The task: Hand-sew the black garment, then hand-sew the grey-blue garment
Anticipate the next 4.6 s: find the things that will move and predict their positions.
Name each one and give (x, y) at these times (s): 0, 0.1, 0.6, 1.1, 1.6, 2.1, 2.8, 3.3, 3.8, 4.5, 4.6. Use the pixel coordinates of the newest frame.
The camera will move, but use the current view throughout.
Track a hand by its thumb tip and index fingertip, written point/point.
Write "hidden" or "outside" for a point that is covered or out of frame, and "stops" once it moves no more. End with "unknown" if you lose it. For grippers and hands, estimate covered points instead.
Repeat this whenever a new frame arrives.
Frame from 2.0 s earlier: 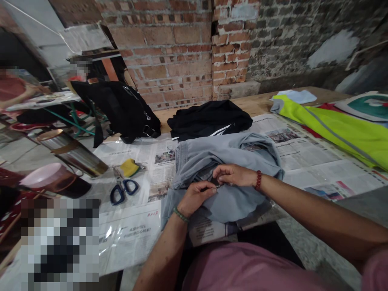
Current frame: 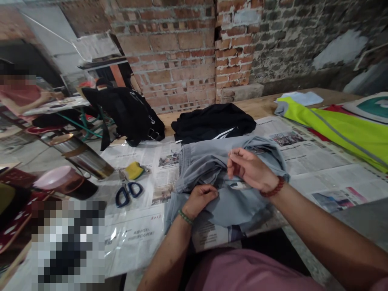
sewing needle with thread: (231, 153) (234, 143) (252, 108) (267, 95) (238, 164) (220, 197) (219, 197) (218, 196) (219, 195) (218, 183) (218, 184)
left hand: (220, 194)/(218, 198) (220, 194)/(218, 197) (219, 193)/(217, 197) (219, 193)/(218, 197) (214, 195)/(214, 196) (215, 196)/(215, 196) (214, 196)/(220, 196) (213, 195)/(219, 196) (214, 194)/(220, 195) (216, 191)/(216, 187) (218, 193)/(218, 191)
right hand: (230, 156)/(231, 157) (233, 148)/(234, 148) (248, 113)/(249, 113) (262, 101)/(263, 98) (238, 166)/(236, 168) (222, 202)/(222, 206) (229, 181)/(228, 186) (224, 179)/(218, 175) (241, 186)/(237, 186) (219, 180)/(221, 183) (218, 178)/(221, 182)

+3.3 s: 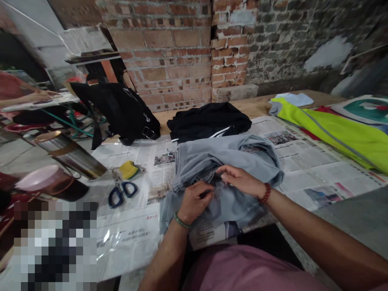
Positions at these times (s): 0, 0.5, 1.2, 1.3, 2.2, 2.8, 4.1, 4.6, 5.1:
sewing needle with thread: (216, 194) (217, 192) (216, 181) (216, 181) (232, 133) (252, 105) (211, 185) stops
left hand: (211, 193)/(217, 193) (212, 191)/(218, 192) (213, 189)/(214, 184) (215, 190)/(215, 189) (216, 192)/(213, 195) stops
right hand: (221, 176)/(216, 173) (239, 183)/(235, 183) (217, 178)/(219, 180) (216, 176)/(219, 179) (235, 135)/(234, 132) (252, 106)/(254, 106) (221, 183)/(211, 189) stops

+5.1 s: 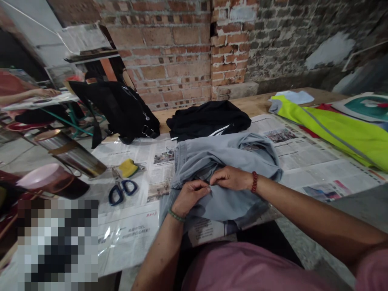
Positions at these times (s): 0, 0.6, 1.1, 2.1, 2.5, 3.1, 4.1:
grey-blue garment: (226, 175) (226, 174) (225, 174) (225, 175) (226, 175) (226, 175) (232, 168)
sewing needle with thread: (209, 185) (210, 185) (209, 183) (216, 130) (217, 107) (215, 119) (229, 155)
left hand: (212, 189)/(211, 192) (211, 188)/(208, 192) (209, 187)/(209, 191) (210, 186)/(208, 190) (208, 186)/(207, 189) (209, 186)/(207, 189) (214, 180)/(215, 184)
right hand: (217, 183)/(210, 189) (219, 185)/(214, 179) (213, 185)/(209, 187) (218, 134)/(216, 131) (219, 109)/(218, 106) (213, 127)/(212, 125) (230, 156)/(225, 155)

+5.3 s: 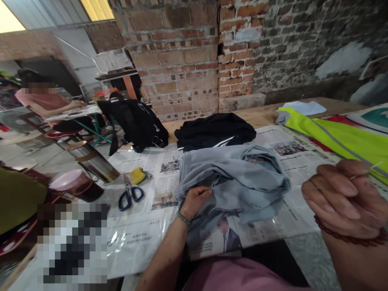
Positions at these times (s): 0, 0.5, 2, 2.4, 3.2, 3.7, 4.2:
sewing needle with thread: (371, 167) (220, 198) (219, 193) (216, 188) (216, 185) (216, 187) (214, 190)
right hand: (361, 181)/(365, 172) (222, 200)/(220, 204) (224, 197)/(223, 197) (216, 185)/(220, 193) (219, 184)/(218, 185) (223, 190)/(219, 183) (216, 199)/(219, 177)

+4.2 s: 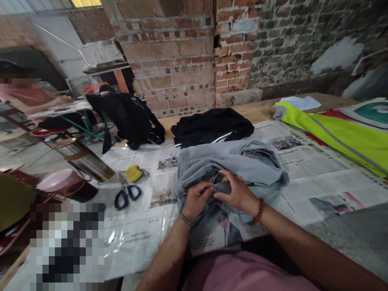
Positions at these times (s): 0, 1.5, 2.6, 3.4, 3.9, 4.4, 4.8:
sewing needle with thread: (214, 186) (217, 185) (219, 179) (217, 141) (227, 116) (236, 107) (238, 107)
left hand: (212, 188)/(215, 186) (215, 191)/(219, 189) (218, 191)/(219, 189) (214, 191)/(213, 191) (214, 192)/(214, 192) stops
right hand: (216, 195)/(218, 173) (219, 184)/(216, 184) (220, 179)/(223, 183) (219, 143)/(216, 142) (229, 117)/(226, 115) (240, 108)/(238, 107) (241, 111)/(239, 108)

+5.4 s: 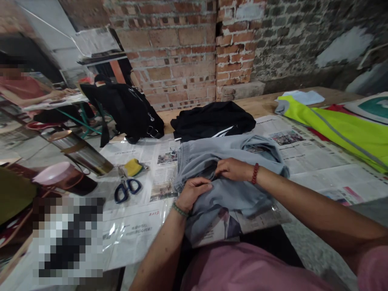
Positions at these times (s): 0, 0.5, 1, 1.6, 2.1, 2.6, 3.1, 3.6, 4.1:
sewing needle with thread: (215, 174) (214, 180) (213, 181) (212, 180) (212, 181) (216, 167) (227, 118) (242, 97) (222, 167)
right hand: (221, 174)/(215, 180) (218, 181)/(213, 187) (218, 181)/(213, 186) (219, 184)/(212, 175) (214, 183)/(212, 185) (221, 169)/(218, 170) (227, 124)/(225, 121) (244, 99)/(245, 96) (223, 169)/(221, 170)

